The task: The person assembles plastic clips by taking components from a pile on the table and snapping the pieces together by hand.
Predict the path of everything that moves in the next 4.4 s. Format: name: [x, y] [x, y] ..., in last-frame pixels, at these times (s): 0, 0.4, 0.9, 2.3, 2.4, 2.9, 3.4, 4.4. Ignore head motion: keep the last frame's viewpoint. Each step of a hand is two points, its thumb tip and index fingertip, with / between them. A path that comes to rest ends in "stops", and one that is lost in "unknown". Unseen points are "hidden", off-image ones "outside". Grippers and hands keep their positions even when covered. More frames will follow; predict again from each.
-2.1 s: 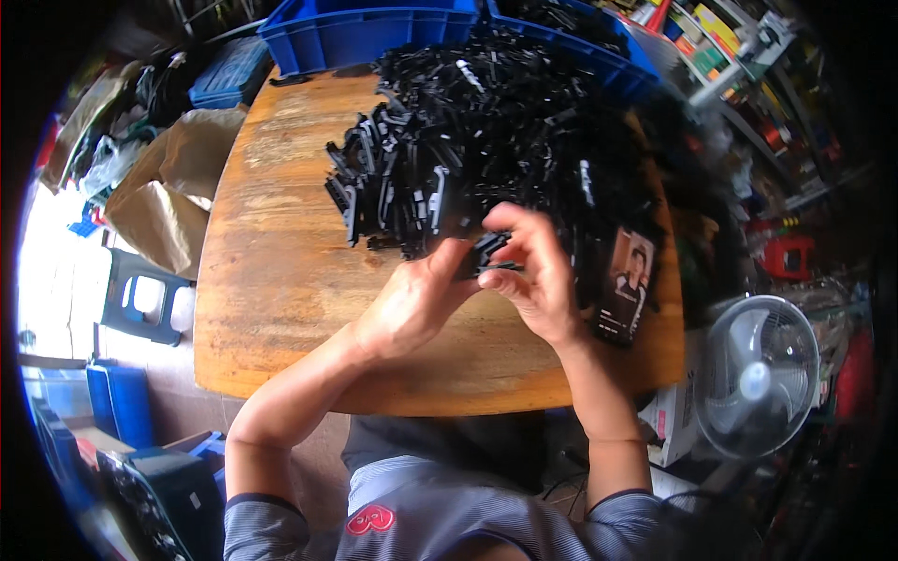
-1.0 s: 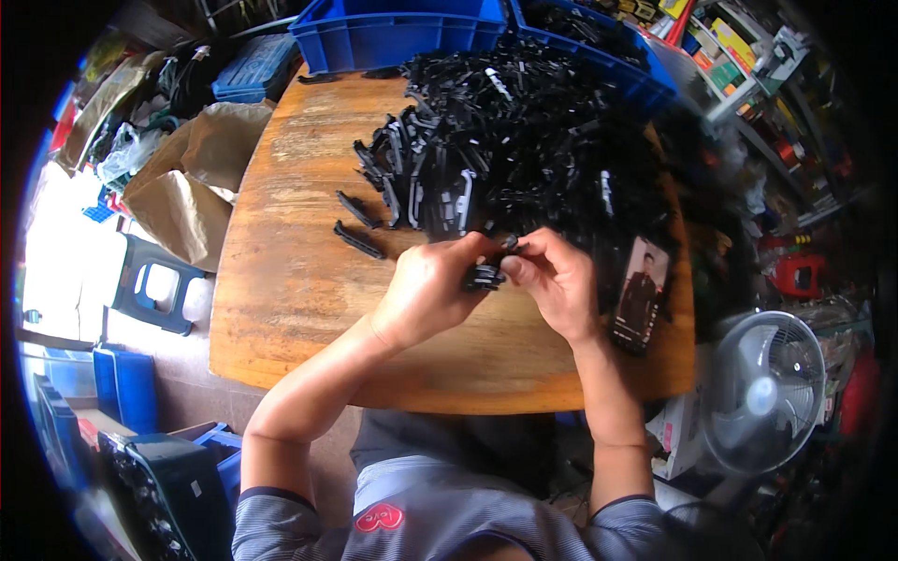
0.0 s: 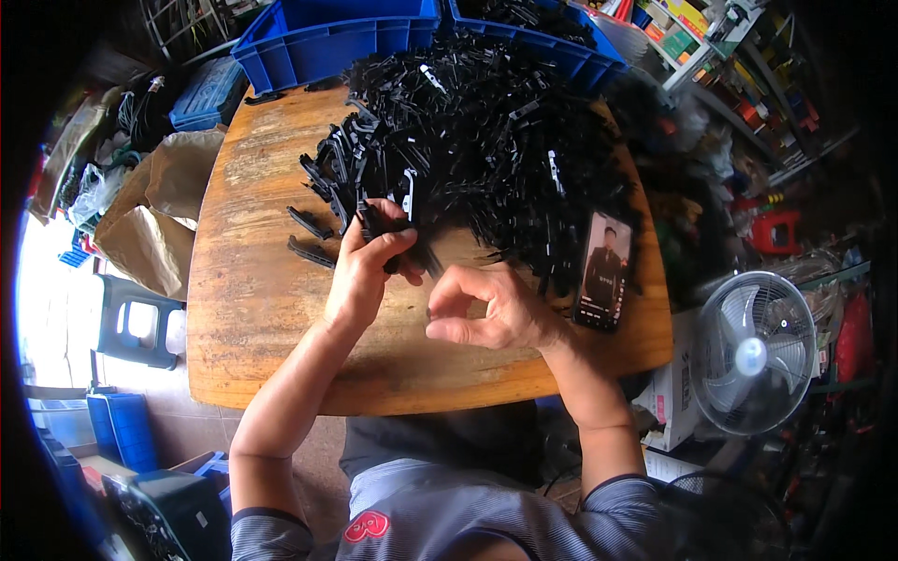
bunch of black plastic clips: [382, 234] [404, 255] [434, 250] [464, 276] [464, 273] [445, 265] [439, 264] hidden
small black forked clip piece: [473, 244] [466, 248] [468, 262] [490, 275] [491, 272] hidden hidden hidden
left hand: [410, 236]/[410, 210] [433, 275]/[426, 253] [444, 275]/[444, 259] [473, 302]/[473, 272] [473, 299]/[467, 273] [441, 281]/[440, 247] [438, 274]/[433, 249] [393, 257]/[391, 236]
right hand: [434, 339]/[437, 315] [467, 256]/[468, 241] [474, 271]/[472, 249] [483, 294]/[499, 268] [480, 291]/[494, 265] [448, 280]/[449, 250] [441, 272]/[440, 246] [466, 280]/[465, 267]

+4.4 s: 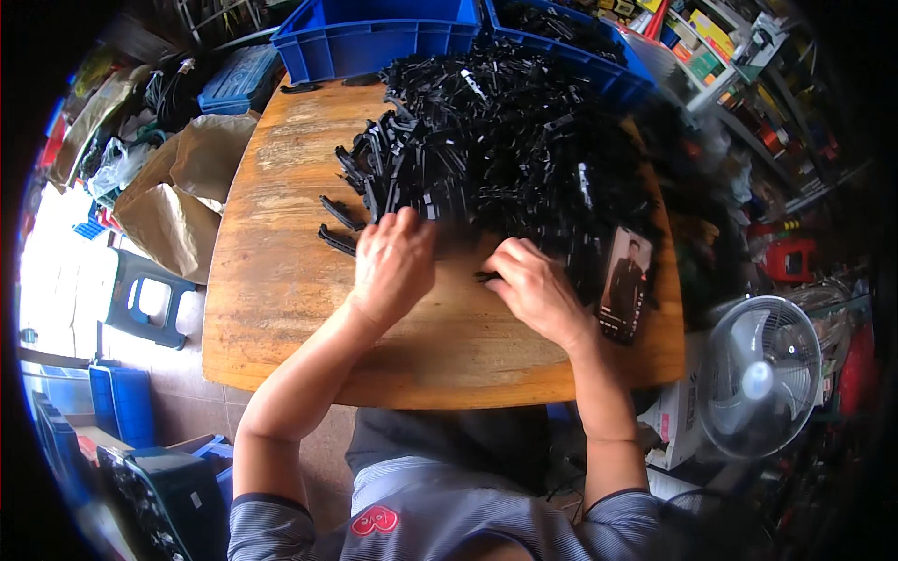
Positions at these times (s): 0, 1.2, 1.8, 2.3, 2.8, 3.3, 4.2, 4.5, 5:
long black plastic clip lever: [341, 213] [341, 213] [341, 213] [341, 213] [341, 213] [341, 213] [412, 232] [440, 241] [473, 279]
small black forked clip piece: hidden hidden hidden hidden hidden [526, 282] [510, 276] [497, 283] [500, 287]
left hand: [423, 255]/[423, 234] [485, 290]/[474, 264] [485, 301]/[477, 276] [499, 295]/[487, 267] [422, 220]/[471, 210] [352, 217]/[336, 207] [413, 276]/[411, 256] [437, 256]/[447, 217] [467, 293]/[482, 270]
right hand: [494, 283]/[494, 271] [497, 277]/[504, 255] [483, 294]/[501, 264] [491, 282]/[507, 261] [449, 275]/[464, 214] [638, 39]/[644, 38] [508, 286]/[501, 259] [486, 304]/[489, 275] [495, 306]/[491, 278]

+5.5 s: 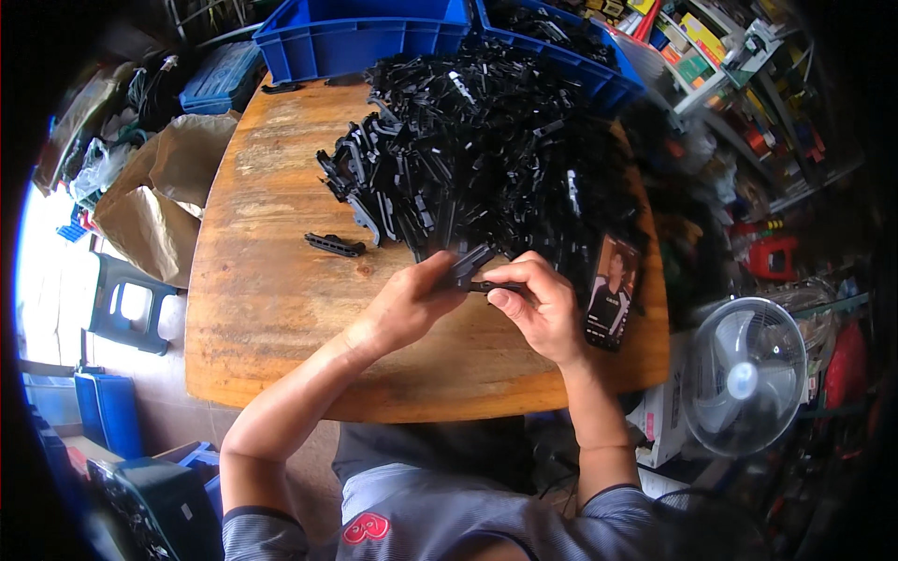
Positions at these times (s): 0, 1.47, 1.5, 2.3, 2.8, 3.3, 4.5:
long black plastic clip lever: [335, 245] [335, 245] [335, 245] [355, 239] [480, 275] [479, 272] hidden
bunch of black plastic clips: hidden [492, 306] [492, 305] [338, 227] [448, 290] [455, 297] [423, 264]
left hand: [465, 295]/[464, 275] [481, 334]/[464, 310] [482, 332]/[466, 308] [365, 248]/[343, 229] [459, 301]/[460, 282] [477, 308]/[464, 273] [411, 268]/[417, 254]
right hand: [486, 300]/[487, 284] [487, 330]/[498, 294] [486, 326]/[499, 291] [495, 311]/[492, 283] [490, 307]/[496, 285] [491, 302]/[502, 284] [509, 276]/[512, 261]

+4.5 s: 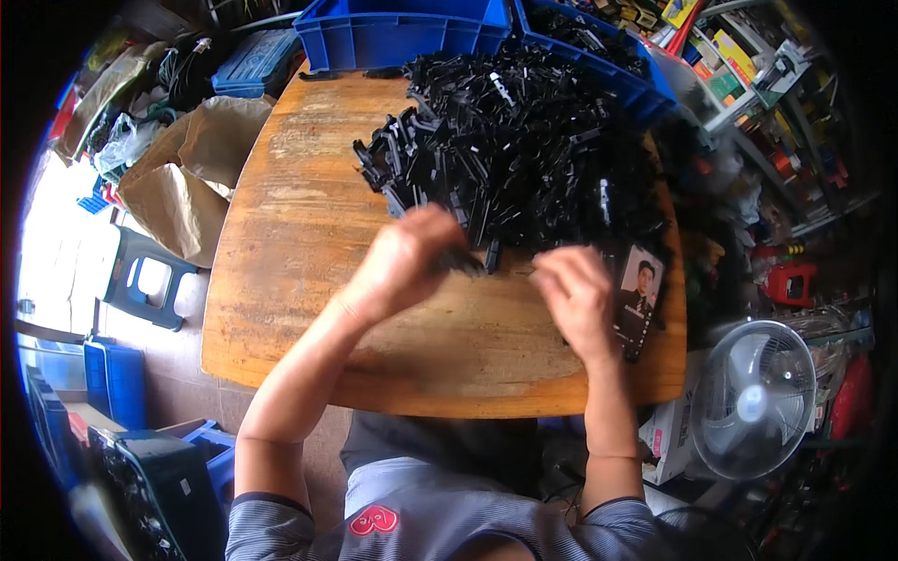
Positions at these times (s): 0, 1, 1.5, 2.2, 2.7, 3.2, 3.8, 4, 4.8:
bunch of black plastic clips: [456, 258] [421, 228] [468, 269] [455, 237] [463, 239] [470, 242] [495, 284] [502, 291] [538, 281]
small black forked clip piece: hidden hidden hidden [507, 298] [514, 297] [515, 278] [531, 288] [535, 301] hidden
left hand: [443, 262]/[451, 248] [431, 231]/[436, 207] [487, 282]/[487, 242] [479, 257]/[476, 246] [480, 265]/[480, 255] [482, 271]/[480, 261] [501, 312]/[496, 278] [507, 313]/[499, 282] [508, 351]/[521, 246]
right hand: [539, 278]/[543, 263] [564, 265]/[565, 255] [529, 286]/[539, 277] [506, 309]/[499, 282] [527, 290]/[527, 279] [529, 294]/[530, 283] [523, 300]/[530, 276] [519, 294]/[542, 251] [528, 281]/[544, 254]

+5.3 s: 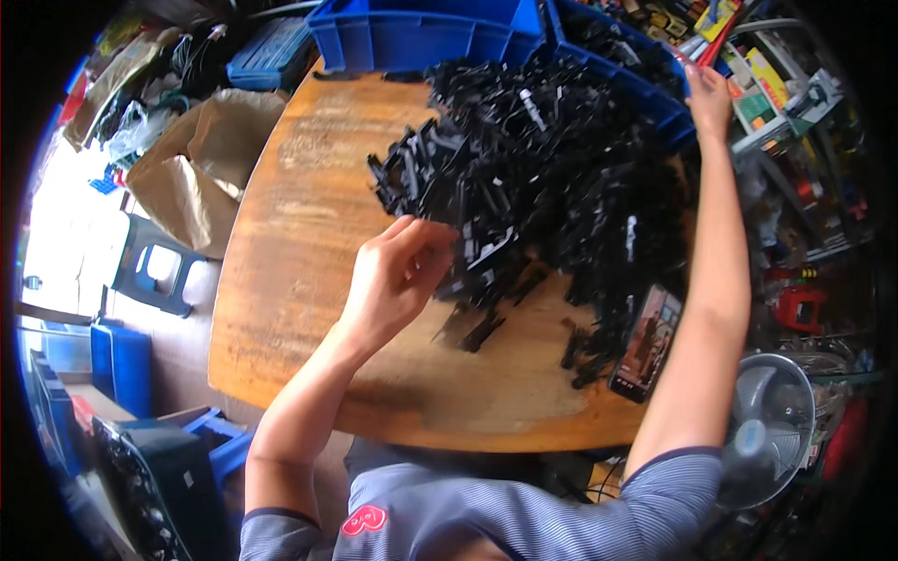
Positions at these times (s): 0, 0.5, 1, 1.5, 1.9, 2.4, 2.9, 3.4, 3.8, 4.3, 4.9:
bunch of black plastic clips: hidden [456, 270] [462, 283] [510, 293] [518, 303] [517, 321] [517, 319] [441, 269] [435, 280] [488, 291] [502, 319]
small black forked clip piece: hidden hidden [503, 332] [510, 327] [532, 318] hidden hidden hidden hidden hidden hidden
left hand: [443, 259]/[450, 236] [453, 279]/[454, 266] [450, 279]/[451, 252] [499, 293]/[500, 307] [517, 338]/[506, 300] [506, 343]/[502, 309] [494, 339]/[503, 304] [441, 274]/[445, 257] [416, 273]/[422, 261] [482, 311]/[489, 281] [495, 339]/[496, 312]
right hand: [685, 66]/[701, 66] [526, 300]/[523, 281] [500, 352]/[503, 314] [513, 338]/[524, 322] [529, 327]/[544, 313] [509, 352]/[527, 305] [511, 342]/[533, 307] [523, 312]/[522, 300] [525, 307]/[526, 300] [522, 344]/[532, 324] [516, 341]/[559, 281]

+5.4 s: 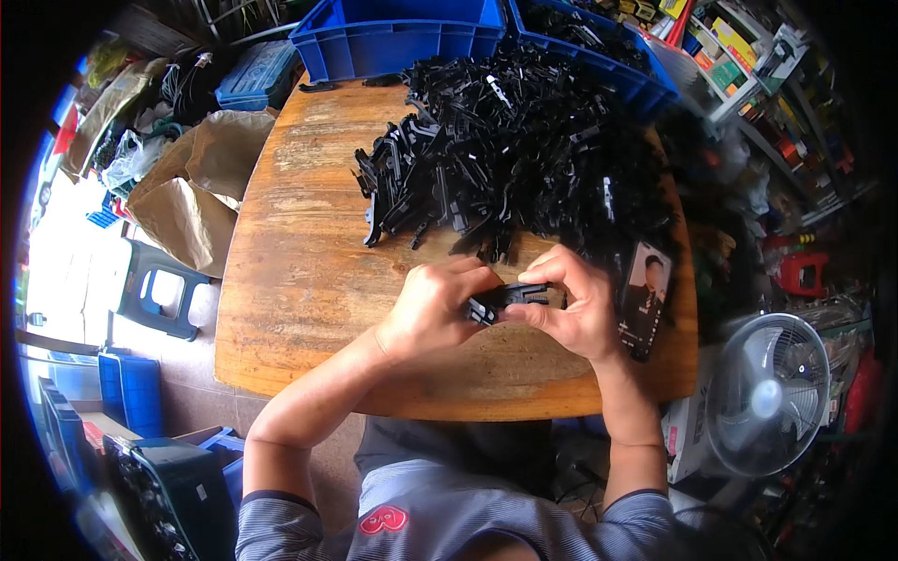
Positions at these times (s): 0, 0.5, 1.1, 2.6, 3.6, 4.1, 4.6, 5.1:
bunch of black plastic clips: [504, 299] [504, 298] [378, 227] [440, 254] [499, 284] [498, 295] [511, 299] hidden
small black forked clip piece: hidden hidden [464, 307] [491, 288] [531, 289] hidden hidden hidden
left hand: [494, 319]/[495, 291] [495, 324]/[502, 290] [360, 222]/[385, 206] [462, 277]/[466, 259] [500, 306]/[498, 271] [508, 309]/[498, 284] [513, 323]/[501, 221] [357, 209]/[362, 195]
right hand: [507, 313]/[526, 282] [507, 317]/[519, 282] [481, 317]/[474, 298] [500, 303]/[511, 293] [512, 303]/[531, 282] [503, 311]/[526, 275] [481, 330]/[498, 281] [650, 35]/[670, 41]

